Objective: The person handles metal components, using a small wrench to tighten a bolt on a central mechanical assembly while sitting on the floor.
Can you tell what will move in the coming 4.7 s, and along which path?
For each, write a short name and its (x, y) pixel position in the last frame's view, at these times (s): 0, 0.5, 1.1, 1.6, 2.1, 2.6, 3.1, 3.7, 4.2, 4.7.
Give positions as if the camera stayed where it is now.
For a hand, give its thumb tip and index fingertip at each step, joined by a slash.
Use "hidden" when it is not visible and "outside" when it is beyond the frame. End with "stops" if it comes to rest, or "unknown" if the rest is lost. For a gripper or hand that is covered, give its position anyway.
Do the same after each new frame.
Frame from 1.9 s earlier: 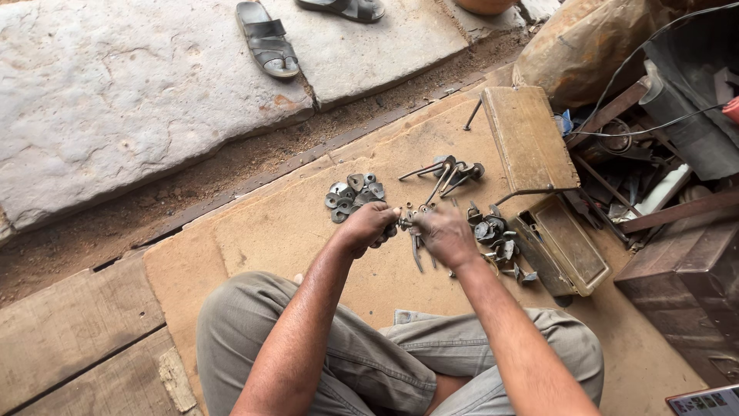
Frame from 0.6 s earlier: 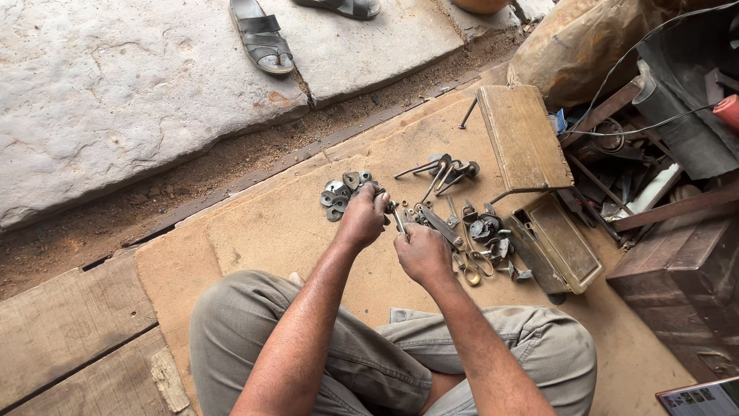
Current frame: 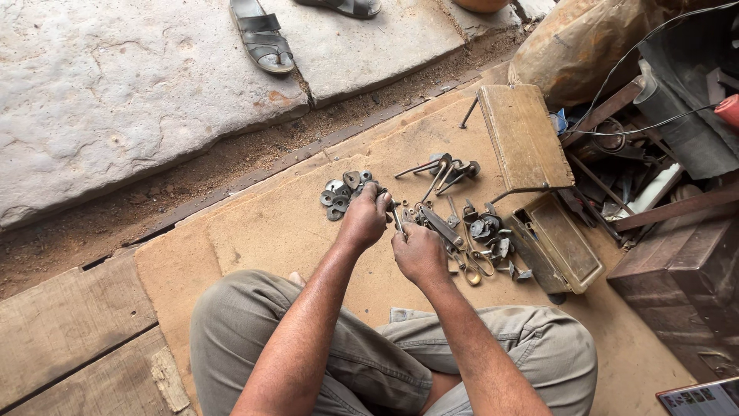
small steel wrench: (397, 222) (397, 224) (394, 226) (407, 228) (404, 213) (389, 225) (375, 237) (396, 215) (395, 192) (381, 201)
small metal bolt assembly: (385, 205) (385, 205) (385, 201) (389, 224) (389, 228) (373, 212) (369, 209) (383, 219) (382, 219) (374, 210)
left hand: (388, 193)/(383, 196) (387, 192)/(382, 196) (384, 188)/(383, 193) (397, 208)/(396, 223) (396, 218)/(391, 233) (369, 203)/(370, 216) (365, 194)/(368, 210) (384, 207)/(384, 217) (380, 209)/(377, 225) (375, 204)/(375, 219)
right hand: (398, 233)/(402, 242) (394, 233)/(399, 242) (390, 239)/(390, 244) (400, 237)/(399, 233) (412, 196)/(407, 197) (398, 217)/(400, 221) (371, 255)/(370, 243) (396, 219)/(390, 209) (397, 163)/(400, 157) (380, 178)/(376, 168)

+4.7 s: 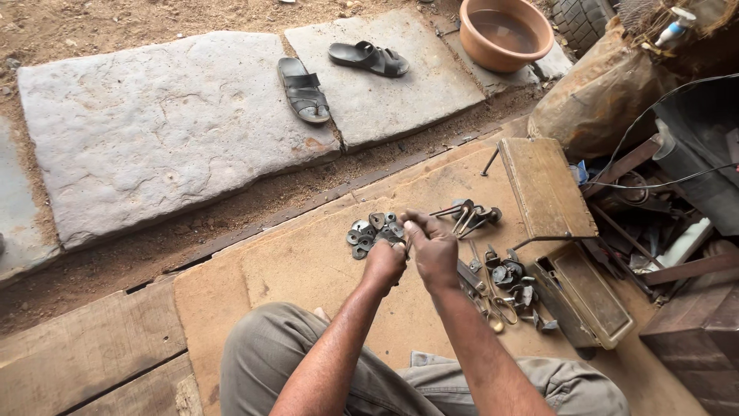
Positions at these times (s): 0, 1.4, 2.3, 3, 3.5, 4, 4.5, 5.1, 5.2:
small steel wrench: (409, 242) (455, 255) (412, 276) (405, 290) (417, 272) (419, 265) (408, 289) (426, 279) (425, 280)
small metal bolt assembly: (401, 250) (393, 280) (386, 281) (389, 279) (389, 285) (391, 284) (391, 280) (394, 269) (395, 268)
left hand: (402, 244)/(402, 258) (394, 271)/(387, 270) (381, 282)/(381, 290) (383, 276)/(376, 266) (379, 285)/(374, 284) (381, 282)/(378, 287) (384, 278)/(381, 277) (390, 266)/(390, 270) (390, 265)/(390, 270)
right hand: (408, 221)/(405, 211) (453, 275)/(458, 268) (412, 291)/(415, 294) (413, 295)/(418, 303) (415, 294)/(419, 296) (420, 284)/(423, 291) (417, 296)/(421, 302) (432, 287)/(432, 289) (432, 286)/(433, 283)

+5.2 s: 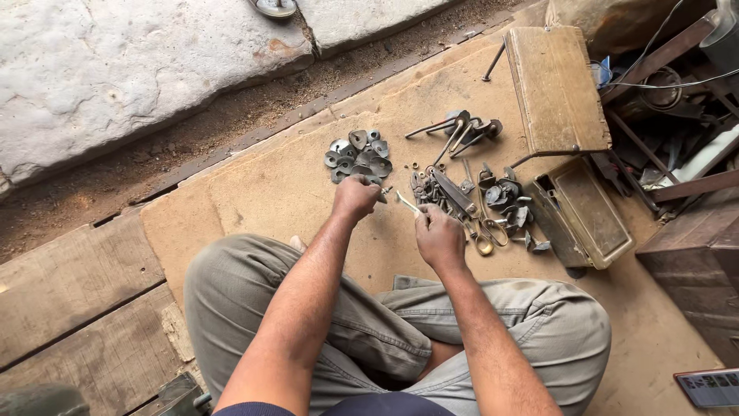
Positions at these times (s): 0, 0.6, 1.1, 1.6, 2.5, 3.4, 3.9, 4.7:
small steel wrench: (411, 207) (405, 204) (403, 209) (421, 221) (421, 221) (407, 210) (424, 198) (420, 195)
small metal bolt assembly: (381, 193) (385, 194) (389, 189) (402, 192) (411, 188) (412, 172) (418, 165) (421, 165)
left hand: (375, 190)/(375, 195) (386, 193)/(383, 195) (386, 186)/(384, 192) (402, 191)/(402, 193) (417, 180)/(406, 186) (407, 149)/(406, 166) (414, 141)/(422, 160) (421, 149)/(428, 154)
right hand: (419, 213)/(421, 210) (413, 212)/(415, 210) (405, 226)/(401, 219) (417, 202)/(411, 201) (420, 197)/(410, 194) (406, 217)/(396, 223) (431, 205)/(417, 212) (428, 195)/(414, 200)

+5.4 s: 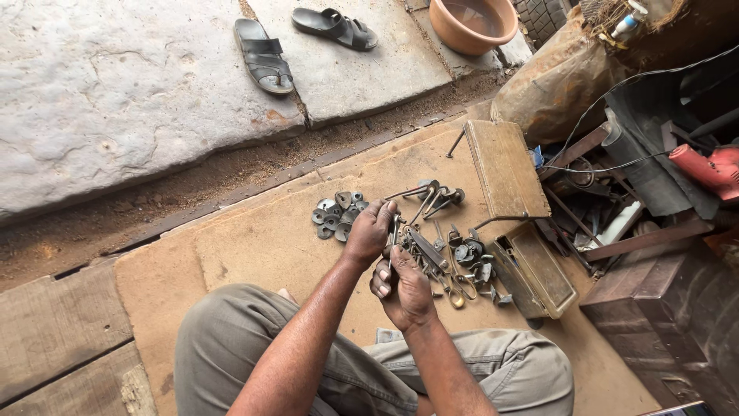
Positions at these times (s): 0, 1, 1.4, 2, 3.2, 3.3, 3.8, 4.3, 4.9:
small steel wrench: (393, 245) (417, 241) (414, 242) (393, 232) (387, 248) (388, 248) (391, 244) (389, 248) (397, 245)
small metal bolt assembly: (393, 218) (395, 238) (398, 239) (372, 236) (378, 222) (379, 222) (381, 224) (379, 224) (384, 236)
left hand: (393, 203)/(395, 211) (400, 219)/(397, 237) (404, 237)/(396, 244) (377, 234)/(372, 243) (372, 202)/(379, 218) (373, 202)/(380, 218) (376, 203)/(381, 220) (378, 205)/(381, 218) (388, 219)/(384, 236)
right hand: (396, 248)/(385, 252) (432, 236)/(426, 236) (421, 230)/(420, 232) (383, 223)/(387, 212) (393, 256)/(384, 258) (393, 253)/(385, 255) (396, 250)/(389, 252) (388, 264)/(385, 264) (392, 255)/(390, 252)

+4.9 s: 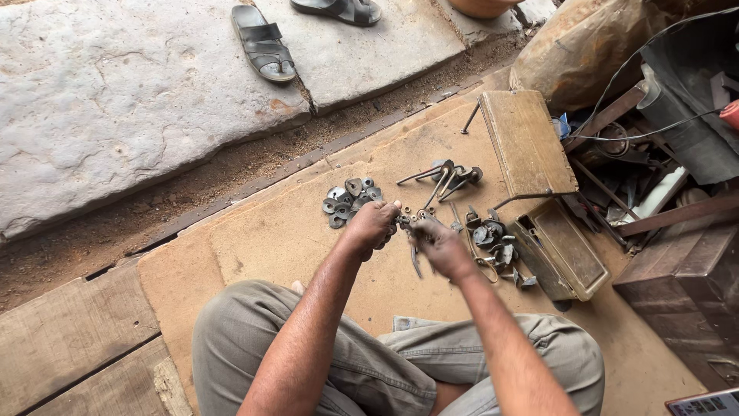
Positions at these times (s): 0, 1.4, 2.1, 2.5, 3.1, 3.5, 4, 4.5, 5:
small steel wrench: (412, 228) (392, 235) (394, 246) (389, 238) (409, 227) (401, 241) (390, 233) (405, 214) (388, 253)
small metal bolt assembly: (397, 221) (387, 211) (384, 209) (386, 211) (395, 218) (379, 210) (363, 205) (357, 211) (373, 220)
left hand: (400, 203)/(398, 221) (383, 188)/(390, 203) (381, 190)/(388, 204) (384, 190)/(387, 203) (395, 206)/(395, 224) (376, 193)/(378, 208) (356, 183)/(362, 202) (348, 185)/(356, 186) (364, 198)/(378, 205)
right hand: (408, 239)/(406, 235) (387, 250)/(386, 253) (390, 263)/(387, 268) (390, 241)/(384, 249) (411, 231)/(409, 228) (405, 255)/(402, 254) (391, 246)/(385, 245) (403, 221)/(395, 221) (387, 243)/(381, 248)

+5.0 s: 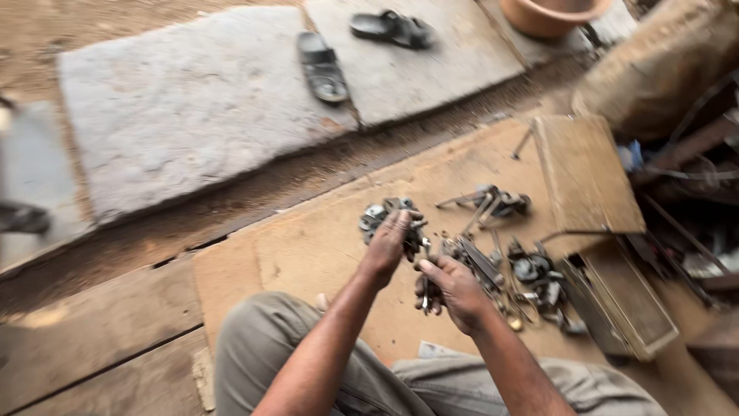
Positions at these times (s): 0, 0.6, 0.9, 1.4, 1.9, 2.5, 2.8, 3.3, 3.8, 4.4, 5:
small steel wrench: (426, 273) (421, 264) (420, 260) (419, 260) (421, 258) (423, 266) (421, 269) (420, 266) (430, 251) (441, 247) (435, 264)
left hand: (405, 215)/(420, 221) (412, 218)/(420, 222) (413, 218)/(419, 223) (411, 217)/(415, 222) (412, 214)/(416, 228) (408, 211)/(413, 226) (408, 213)/(413, 225) (414, 217)/(418, 230) (417, 224)/(415, 240) (414, 216)/(412, 230) (424, 223)/(426, 217)
right hand: (426, 263)/(419, 267) (420, 246)/(414, 255) (416, 251)/(412, 256) (414, 254)/(411, 259) (414, 262)/(413, 260) (417, 269)/(417, 274) (416, 259)/(412, 266) (415, 257)/(412, 265) (424, 252)/(427, 248) (436, 252)/(437, 247) (429, 253)/(423, 257)

